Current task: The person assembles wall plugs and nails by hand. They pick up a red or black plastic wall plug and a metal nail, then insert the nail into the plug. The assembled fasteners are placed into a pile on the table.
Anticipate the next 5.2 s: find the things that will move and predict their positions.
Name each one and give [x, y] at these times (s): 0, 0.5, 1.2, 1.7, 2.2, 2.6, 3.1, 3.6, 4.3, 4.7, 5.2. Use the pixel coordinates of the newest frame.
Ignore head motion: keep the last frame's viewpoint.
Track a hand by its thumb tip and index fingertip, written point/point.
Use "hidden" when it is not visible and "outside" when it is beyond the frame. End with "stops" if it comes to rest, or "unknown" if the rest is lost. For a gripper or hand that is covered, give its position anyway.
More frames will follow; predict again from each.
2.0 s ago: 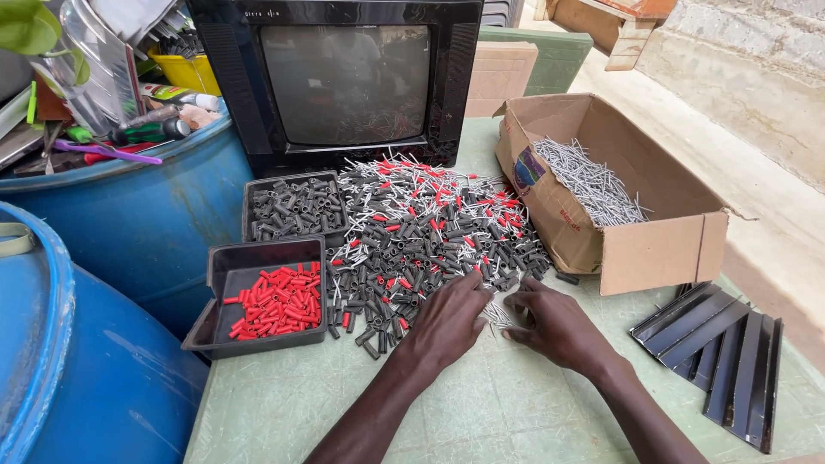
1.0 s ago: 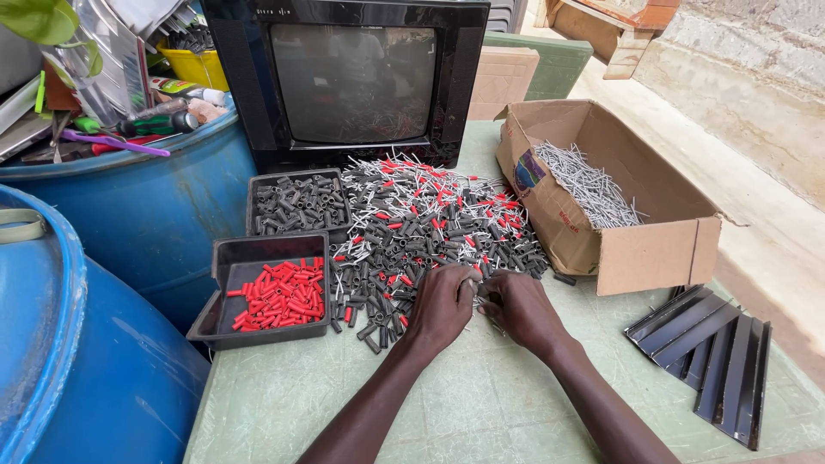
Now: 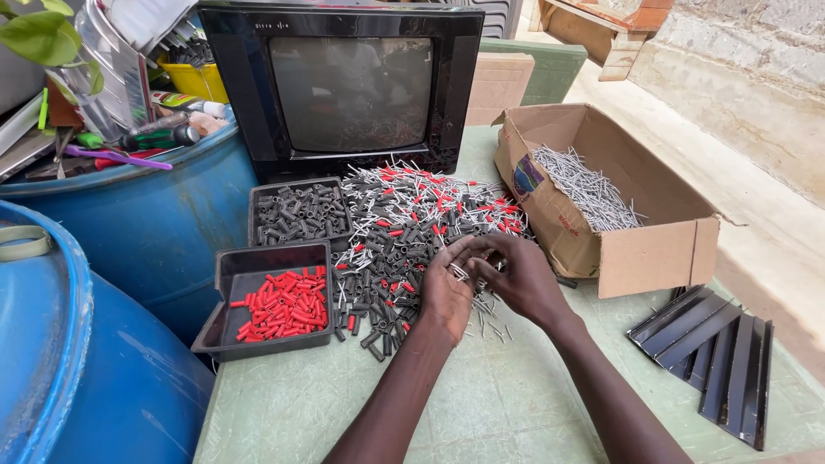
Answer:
bunch of metal nails: [458, 269] [466, 294] [460, 292] hidden hidden hidden [446, 273] [438, 264] [460, 284] [619, 138] hidden
left hand: [446, 247]/[470, 239] [473, 301]/[468, 306] [455, 302]/[453, 302] [447, 302]/[445, 301] [453, 303]/[451, 308] [453, 303]/[455, 302] [452, 277]/[456, 281] [433, 251]/[442, 255] [490, 263]/[465, 300] [455, 243]/[452, 225] [454, 278]/[458, 281]
right hand: [472, 262]/[464, 247] [487, 329]/[489, 310] [481, 301]/[478, 290] [489, 304]/[484, 300] [479, 289]/[485, 289] [485, 272]/[489, 284] [505, 372]/[499, 368] [502, 266]/[491, 304] [471, 259]/[454, 270] [651, 86]/[612, 120] [484, 300]/[473, 297]

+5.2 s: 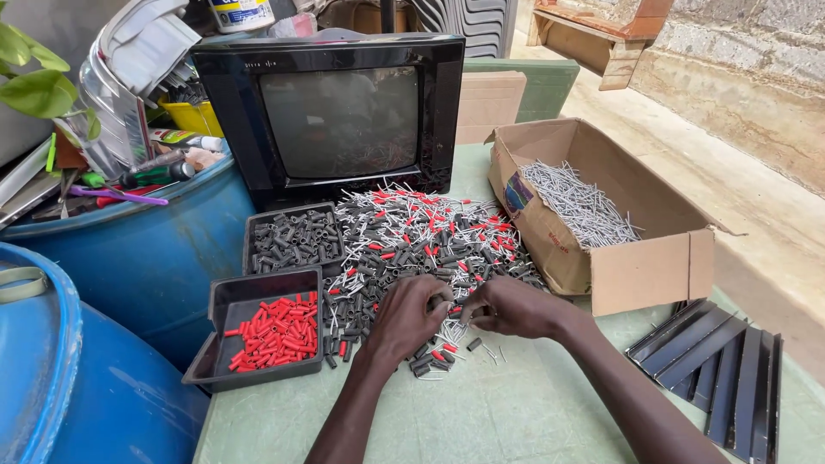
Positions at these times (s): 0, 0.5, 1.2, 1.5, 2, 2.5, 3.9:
left hand: [447, 303]/[451, 307] [445, 307]/[444, 310] [440, 297]/[441, 301] [436, 295]/[437, 303] [442, 298]/[440, 306] [456, 324]/[458, 321] [444, 279]/[436, 308]
right hand: [477, 327]/[466, 323] [459, 337]/[448, 319] [457, 328]/[460, 323] [461, 330]/[466, 326] [492, 279]/[486, 275] [483, 314]/[494, 323] [465, 331]/[471, 326]

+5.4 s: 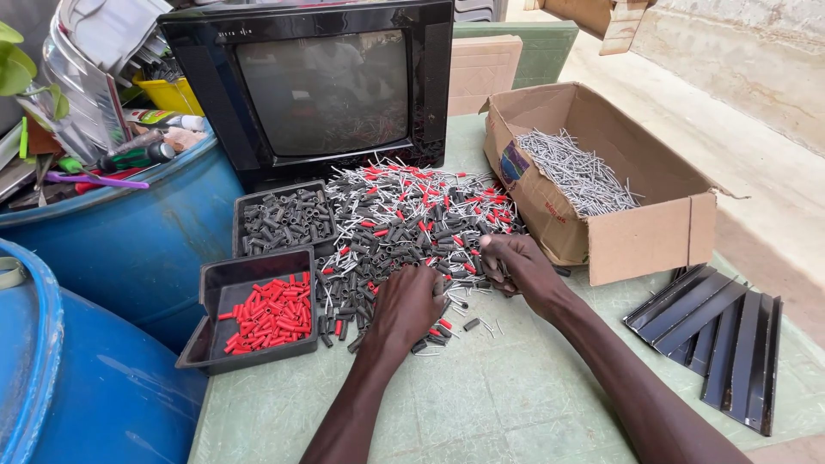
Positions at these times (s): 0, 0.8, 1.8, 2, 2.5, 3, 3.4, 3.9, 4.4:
bunch of metal nails: [498, 264] [502, 251] hidden hidden [536, 243] [526, 249] [519, 252] [481, 289] hidden
left hand: [437, 302]/[436, 310] [418, 251]/[420, 256] [438, 254]/[441, 258] [457, 295]/[463, 298] [458, 310]/[456, 295] [458, 312]/[456, 297] [437, 256]/[442, 263] [371, 247]/[378, 259] [379, 234]/[380, 264]
right hand: [480, 239]/[487, 262] [479, 252]/[480, 260] [492, 270]/[482, 254] [486, 259]/[480, 254] [531, 207]/[530, 225] [516, 216]/[516, 233] [502, 222]/[509, 244] [464, 304]/[459, 305] [463, 306]/[461, 300]

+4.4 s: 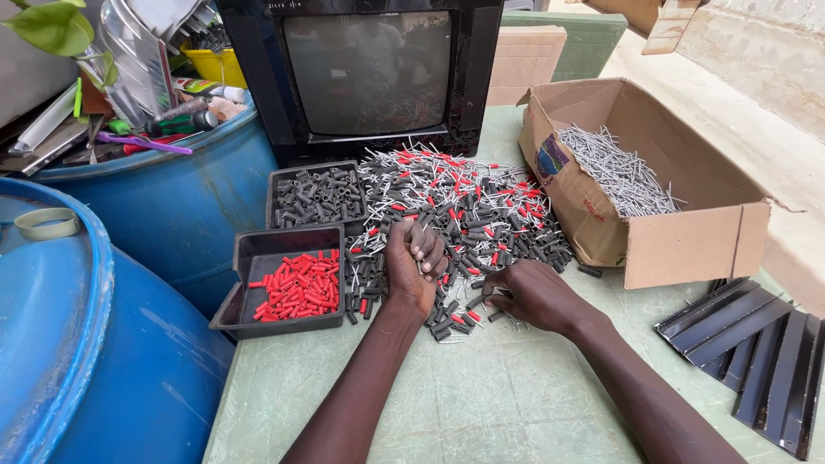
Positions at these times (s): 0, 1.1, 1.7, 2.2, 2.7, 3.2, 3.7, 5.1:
bunch of metal nails: hidden [510, 271] [492, 295] [661, 126] [646, 196] hidden hidden hidden
left hand: [415, 221]/[413, 251] [425, 220]/[443, 236] [446, 239]/[465, 233] [647, 89]/[670, 95] [642, 189]/[646, 181] [485, 299]/[505, 305] [491, 319]/[490, 315] [444, 246]/[458, 247]
right hand: [491, 300]/[490, 295] [479, 279]/[482, 286] [495, 303]/[484, 286] [670, 93]/[666, 98] [638, 209]/[645, 168] [508, 333]/[529, 335] [520, 325]/[537, 323] [500, 246]/[503, 261]

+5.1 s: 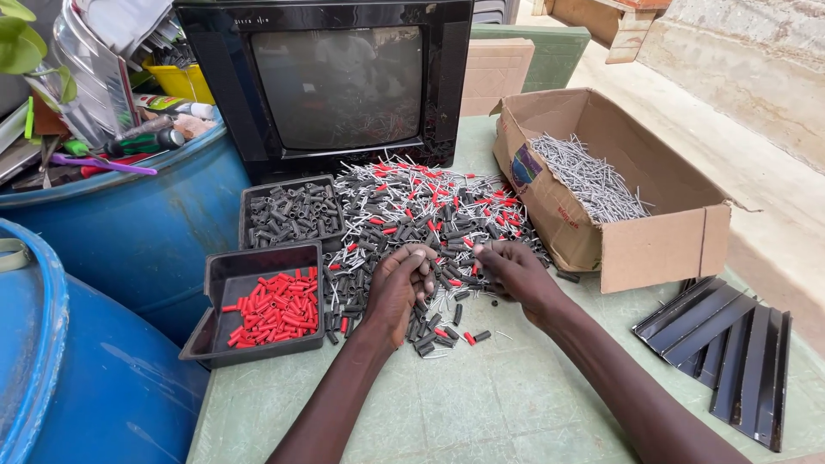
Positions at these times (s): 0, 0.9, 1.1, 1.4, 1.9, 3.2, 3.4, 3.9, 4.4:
left hand: [421, 256]/[434, 257] [440, 283]/[438, 283] [445, 289]/[434, 299] [441, 286]/[436, 293] [444, 286]/[443, 287] [437, 280]/[433, 293] [437, 282]/[433, 297] [427, 274]/[420, 291] [434, 279]/[426, 298]
right hand: [476, 253]/[479, 269] [475, 244]/[464, 234] [467, 245]/[460, 240] [460, 251]/[462, 243] [454, 247]/[448, 243] [384, 202]/[379, 203] [325, 213]/[326, 203] [466, 243]/[461, 236] [465, 271]/[464, 243]

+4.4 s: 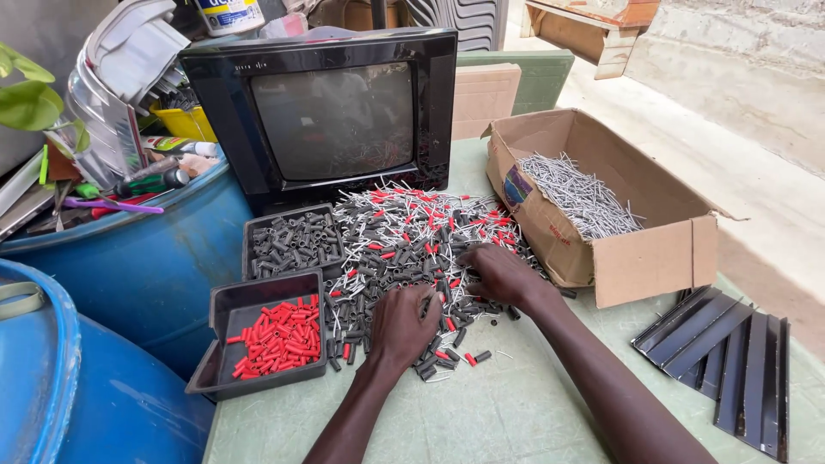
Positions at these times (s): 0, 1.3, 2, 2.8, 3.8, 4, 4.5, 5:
bunch of metal nails: hidden [492, 244] [507, 241] hidden hidden hidden [481, 242] [476, 228]
left hand: [435, 300]/[428, 319] [438, 297]/[427, 318] [466, 285]/[465, 273] [468, 287]/[457, 279] [462, 280]/[458, 275] [465, 270]/[463, 264] [462, 232]/[466, 238] [465, 208]/[473, 217]
right hand: [467, 290]/[464, 263] [483, 222]/[492, 247] [492, 221]/[489, 238] [476, 286]/[483, 272] [473, 284]/[484, 273] [479, 277]/[488, 267] [463, 251]/[467, 257] [484, 215]/[490, 230]

